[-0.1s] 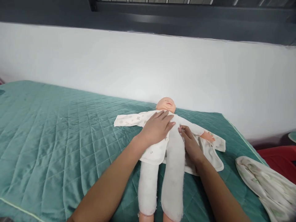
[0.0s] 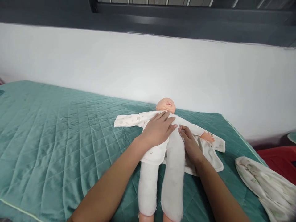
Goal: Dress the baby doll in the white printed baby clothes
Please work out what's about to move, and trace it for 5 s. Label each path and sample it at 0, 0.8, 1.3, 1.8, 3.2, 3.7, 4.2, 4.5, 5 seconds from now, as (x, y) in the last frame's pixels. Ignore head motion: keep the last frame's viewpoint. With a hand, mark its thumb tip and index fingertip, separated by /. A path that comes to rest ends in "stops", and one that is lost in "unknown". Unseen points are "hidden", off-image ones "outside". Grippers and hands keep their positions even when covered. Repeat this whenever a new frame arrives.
baby doll: (164, 140) (163, 141) (164, 142) (159, 135) (155, 135) (158, 138) (162, 143) stops
white printed baby shirt: (152, 134) (163, 137) (174, 135) (170, 133) hidden (197, 141) (183, 144) (170, 135) (166, 134)
left hand: (176, 124)/(175, 119) (158, 159)/(159, 162) (196, 130)/(192, 130) (202, 133)/(203, 133) (195, 133)/(193, 133) unknown

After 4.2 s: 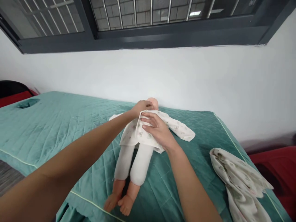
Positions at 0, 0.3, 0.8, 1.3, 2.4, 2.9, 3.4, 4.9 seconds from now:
right hand: (142, 125)/(143, 116) (139, 130)/(135, 126) (145, 135)/(146, 133) (167, 120)/(169, 121) (196, 130)/(198, 125) (193, 128)/(198, 124) (149, 136)/(151, 122) (162, 146)/(165, 144)

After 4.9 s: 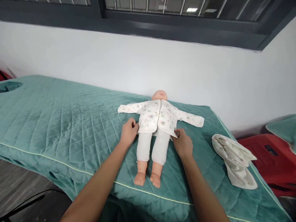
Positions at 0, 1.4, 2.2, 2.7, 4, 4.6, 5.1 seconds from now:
baby doll: (155, 123) (155, 123) (155, 123) (157, 123) (159, 118) stops
left hand: (137, 124)/(135, 127) (137, 131)/(135, 134) (131, 123)/(135, 126) (146, 109)/(152, 111) (123, 101)/(126, 100) (120, 103)/(121, 99) (118, 103)/(114, 100)
right hand: (173, 134)/(174, 132) (178, 135)/(180, 127) (169, 129)/(166, 120) (174, 117)/(171, 117) (185, 112)/(184, 111) (195, 115)/(195, 112) (203, 117)/(209, 114)

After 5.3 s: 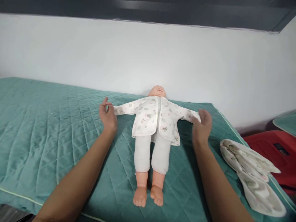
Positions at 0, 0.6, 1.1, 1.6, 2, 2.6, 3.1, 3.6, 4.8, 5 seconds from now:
white printed baby shirt: (157, 117) (157, 117) (157, 117) (157, 117) (157, 117) (155, 115) (153, 118) (156, 118) (161, 127) (161, 127)
white printed baby pants: (251, 171) (251, 171) (251, 171) (251, 171) (251, 171) (251, 171) (251, 171) (251, 171) (245, 168) (253, 177)
left hand: (112, 106)/(110, 104) (115, 124)/(108, 132) (112, 157)/(97, 168) (110, 220)/outside (125, 156)/(127, 153) (141, 129)/(142, 129) (121, 127)/(116, 121) (133, 132)/(131, 131) (130, 170)/(136, 166) (153, 177)/(163, 173)
right hand: (193, 118)/(201, 110) (175, 139)/(178, 129) (177, 190)/(181, 169) (265, 211)/(254, 182) (202, 163)/(202, 146) (172, 131)/(173, 137) (185, 132)/(194, 127) (176, 139)/(174, 131) (254, 169)/(255, 159) (259, 163)/(254, 162)

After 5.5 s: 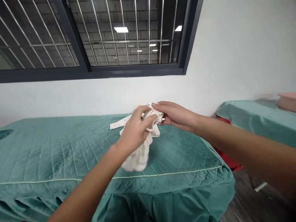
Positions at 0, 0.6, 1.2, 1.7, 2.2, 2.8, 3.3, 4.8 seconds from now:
white printed baby pants: (142, 141) (150, 139) (133, 142) (132, 152) (139, 137) (131, 137) (139, 134) (137, 165)
left hand: (151, 125)/(158, 117) (139, 89)/(124, 92) (133, 111)/(131, 110) (148, 133)/(152, 124) (144, 117)/(148, 119) (139, 111)/(143, 112) (138, 118)/(141, 116) (141, 153)/(144, 149)
right hand: (150, 105)/(151, 111) (138, 87)/(144, 95) (123, 105)/(133, 109) (144, 90)/(140, 105) (141, 113)/(140, 117) (133, 127)/(131, 128) (143, 105)/(134, 114) unknown

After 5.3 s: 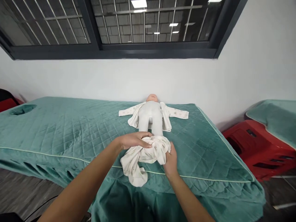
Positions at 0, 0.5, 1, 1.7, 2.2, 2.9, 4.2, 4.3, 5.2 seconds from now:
white printed baby pants: (145, 155) (148, 140) (153, 143) (151, 137) (147, 137) (144, 133) (147, 129) stops
left hand: (153, 147)/(156, 141) (151, 128)/(153, 125) (154, 139)/(157, 126) (150, 127)/(152, 125) (150, 122)/(147, 123) (146, 115)/(145, 120) (144, 125)/(146, 121) (145, 123)/(146, 120) (143, 122)/(145, 121)
right hand: (161, 145)/(161, 143) (165, 136)/(162, 132) (166, 135)/(165, 131) (165, 133)/(166, 130) (163, 131)/(163, 127) (148, 122)/(150, 121) (147, 111)/(149, 113) (147, 110)/(147, 114) (145, 118)/(144, 116)

